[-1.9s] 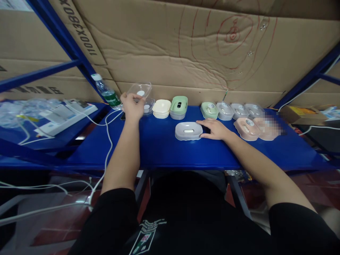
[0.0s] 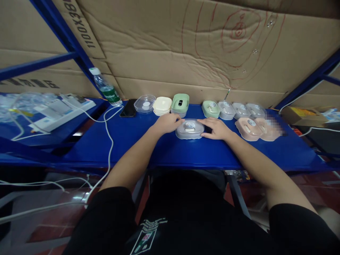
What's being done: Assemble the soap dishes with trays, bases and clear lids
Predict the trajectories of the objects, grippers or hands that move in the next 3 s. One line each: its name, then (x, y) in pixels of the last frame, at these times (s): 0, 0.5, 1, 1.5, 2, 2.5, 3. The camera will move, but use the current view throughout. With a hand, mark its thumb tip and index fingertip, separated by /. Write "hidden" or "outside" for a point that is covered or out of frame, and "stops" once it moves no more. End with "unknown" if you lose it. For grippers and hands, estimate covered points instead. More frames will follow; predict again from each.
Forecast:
clear plastic lid with round sticker: (190, 127) (193, 127) (205, 129) (207, 130) (225, 129) (231, 126) (232, 126)
lavender soap dish base with tray: (190, 132) (193, 132) (205, 133) (207, 134) (225, 134) (231, 131) (232, 130)
left hand: (184, 120)/(181, 125) (187, 119)/(182, 128) (188, 125)/(185, 120) (186, 126)/(184, 119) (186, 126)/(184, 119) (180, 117)/(178, 115) (176, 114)/(177, 110)
right hand: (200, 136)/(195, 121) (198, 140)/(192, 121) (202, 132)/(199, 123) (204, 135)/(197, 123) (217, 132)/(215, 123) (222, 125)/(225, 115) (193, 139)/(189, 131)

